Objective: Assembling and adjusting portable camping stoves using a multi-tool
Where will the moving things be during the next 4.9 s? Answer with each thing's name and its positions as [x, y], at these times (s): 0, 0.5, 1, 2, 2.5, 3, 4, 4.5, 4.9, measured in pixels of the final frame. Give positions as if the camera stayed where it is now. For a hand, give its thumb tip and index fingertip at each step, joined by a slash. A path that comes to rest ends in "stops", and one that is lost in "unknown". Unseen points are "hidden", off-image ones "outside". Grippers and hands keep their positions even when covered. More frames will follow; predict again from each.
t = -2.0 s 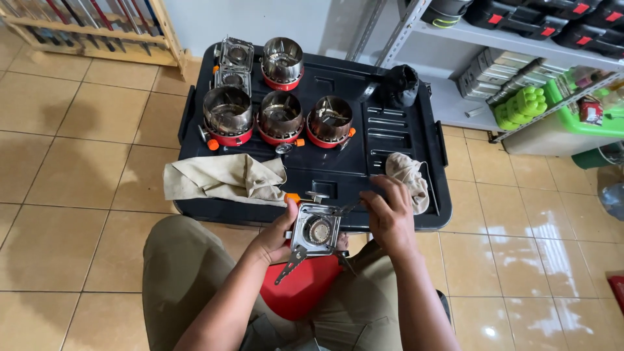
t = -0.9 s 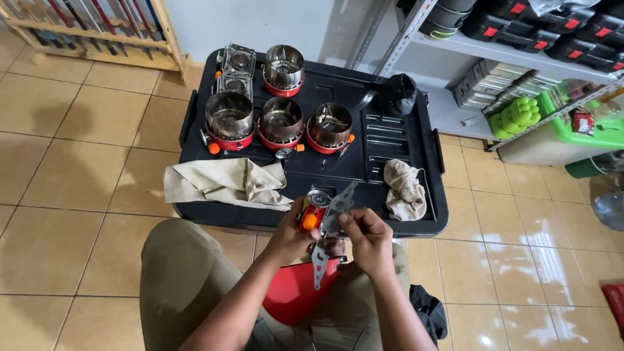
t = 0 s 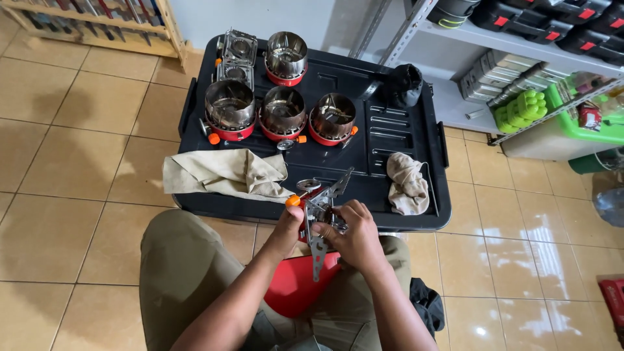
left hand: [294, 213]/[308, 201] [294, 208]/[311, 199] [299, 205]/[307, 203] [316, 198]/[314, 203] [317, 199]/[315, 209] [321, 200]/[313, 197] [317, 209]/[311, 190] [303, 196]/[314, 207] [304, 204]/[313, 203]
right hand: [313, 228]/[334, 213] [314, 232]/[332, 215] [314, 230]/[328, 202] [321, 231]/[333, 210] [319, 233]/[328, 217] [320, 229]/[330, 215] [320, 228]/[327, 197] [318, 231]/[324, 206] [322, 225]/[332, 199]

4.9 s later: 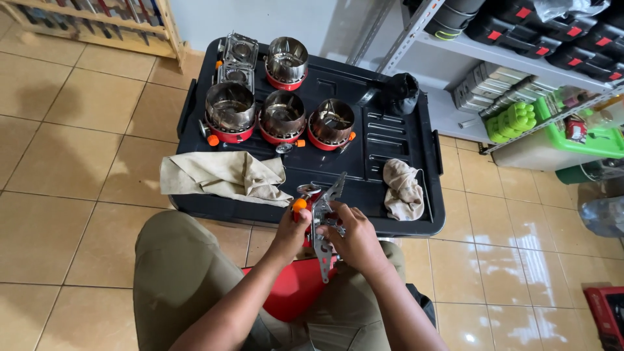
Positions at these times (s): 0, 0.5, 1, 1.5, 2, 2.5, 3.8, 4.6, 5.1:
left hand: [301, 208]/[310, 207] [299, 190]/[317, 203] [298, 209]/[306, 205] [299, 206]/[306, 207] [300, 206]/[309, 209] [301, 201]/[308, 209] [302, 190]/[313, 197] [297, 196]/[321, 200] [300, 192]/[319, 199]

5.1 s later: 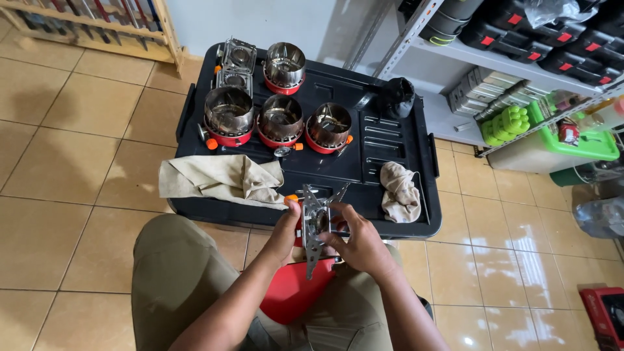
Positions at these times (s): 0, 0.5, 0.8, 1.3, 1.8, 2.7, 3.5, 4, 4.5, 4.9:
left hand: [300, 193]/[318, 201] [305, 189]/[313, 199] [303, 205]/[307, 212] [306, 206]/[309, 212] [306, 205]/[310, 213] [308, 206]/[312, 216] [308, 207]/[313, 216] [307, 207]/[312, 214] [303, 205]/[310, 213] [296, 196]/[305, 209]
right hand: [323, 238]/[331, 205] [320, 238]/[330, 205] [318, 242]/[329, 208] [327, 238]/[328, 213] [318, 242]/[327, 216] [320, 239]/[331, 212] [319, 241]/[328, 216] [319, 238]/[330, 212] [318, 237]/[326, 215] [330, 228]/[340, 204]

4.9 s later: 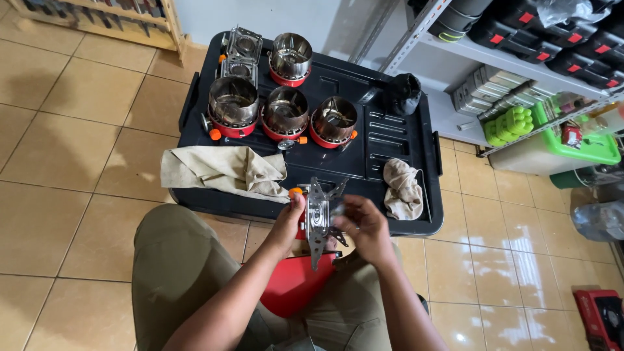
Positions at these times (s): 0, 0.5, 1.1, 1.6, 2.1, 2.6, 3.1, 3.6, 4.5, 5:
red square stove base with orange knob: [302, 217] [290, 208] [292, 207] [288, 207] [288, 206] [287, 205] [289, 209] [297, 204] [300, 190] [299, 184]
steel stove top plate with folding pot supports: [318, 215] [308, 206] [310, 203] [308, 202] [312, 200] [312, 201] [313, 207] [317, 212] [313, 214] [312, 211]
small round metal burner head: [337, 209] [356, 194] stops
left hand: [301, 189]/[308, 203] [281, 178]/[307, 189] [281, 180]/[305, 182] [271, 180]/[301, 178] [272, 184]/[304, 177] [269, 179]/[306, 173] [277, 181]/[322, 189] [280, 187]/[325, 193] [269, 194]/[321, 193] [267, 198]/[322, 186]
right hand: [333, 222]/[344, 199] [352, 197]/[364, 196] [354, 193]/[359, 192] [330, 221]/[336, 229] [335, 220]/[341, 229] [334, 222]/[341, 233] [335, 231]/[346, 244] [336, 241]/[348, 256] stops

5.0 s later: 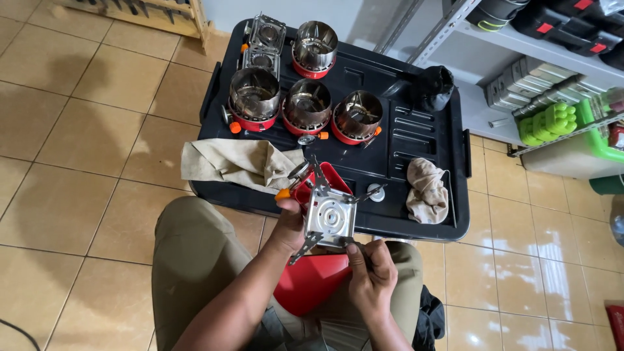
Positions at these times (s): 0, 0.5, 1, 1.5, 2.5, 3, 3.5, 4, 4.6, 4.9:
red square stove base with orange knob: [318, 186] [318, 186] [312, 180] [308, 179] [309, 194] [316, 198] [322, 198] [332, 213] [326, 202] [327, 203]
steel stove top plate with folding pot supports: [331, 216] [331, 218] [331, 218] [329, 216] [402, 159] [396, 146] stops
left hand: [285, 199]/[342, 189] [281, 203]/[341, 192] [287, 210]/[303, 181] [288, 210]/[304, 169] [258, 206]/[310, 158] [266, 210]/[326, 168] [297, 242]/[328, 171] [322, 257]/[337, 180] [328, 190]/[317, 194] [334, 193]/[307, 192]
right hand: [352, 247]/[364, 265] [352, 249]/[363, 267] [354, 250]/[365, 270] [353, 246]/[360, 267] [411, 176]/[419, 180] [404, 159]/[410, 163] [380, 184]/[384, 181] [331, 234]/[329, 241] [331, 224]/[336, 226] [332, 223]/[333, 233]

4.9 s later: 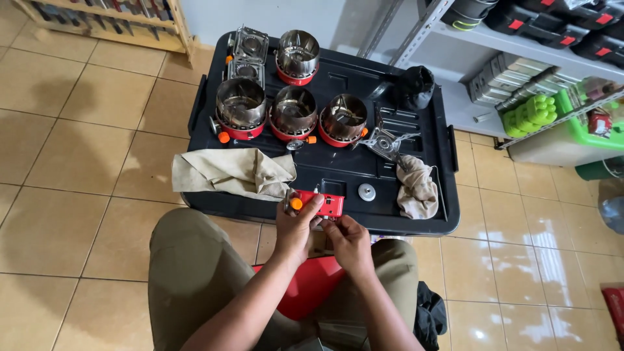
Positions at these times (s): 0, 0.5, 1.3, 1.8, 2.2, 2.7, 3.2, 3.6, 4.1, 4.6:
red square stove base with orange knob: [319, 204] [319, 203] [310, 199] [311, 200] [316, 202] [339, 207] [346, 209] [346, 215] [359, 203] [328, 212]
left hand: [324, 193]/[298, 195] [325, 196]/[297, 186] [318, 186]/[292, 187] [309, 190]/[305, 199] [303, 186]/[305, 201] [328, 198]/[317, 204] [342, 215]/[316, 183] [337, 209]/[304, 185] [330, 219]/[308, 176] [325, 187]/[340, 196]
right hand: [325, 224]/[327, 233] [321, 223]/[324, 232] [320, 224]/[323, 228] [342, 217]/[345, 213] [329, 232]/[338, 209] [333, 230]/[347, 211] [338, 225]/[347, 219] [340, 229]/[348, 223] [355, 217]/[367, 212] [327, 237]/[333, 223]

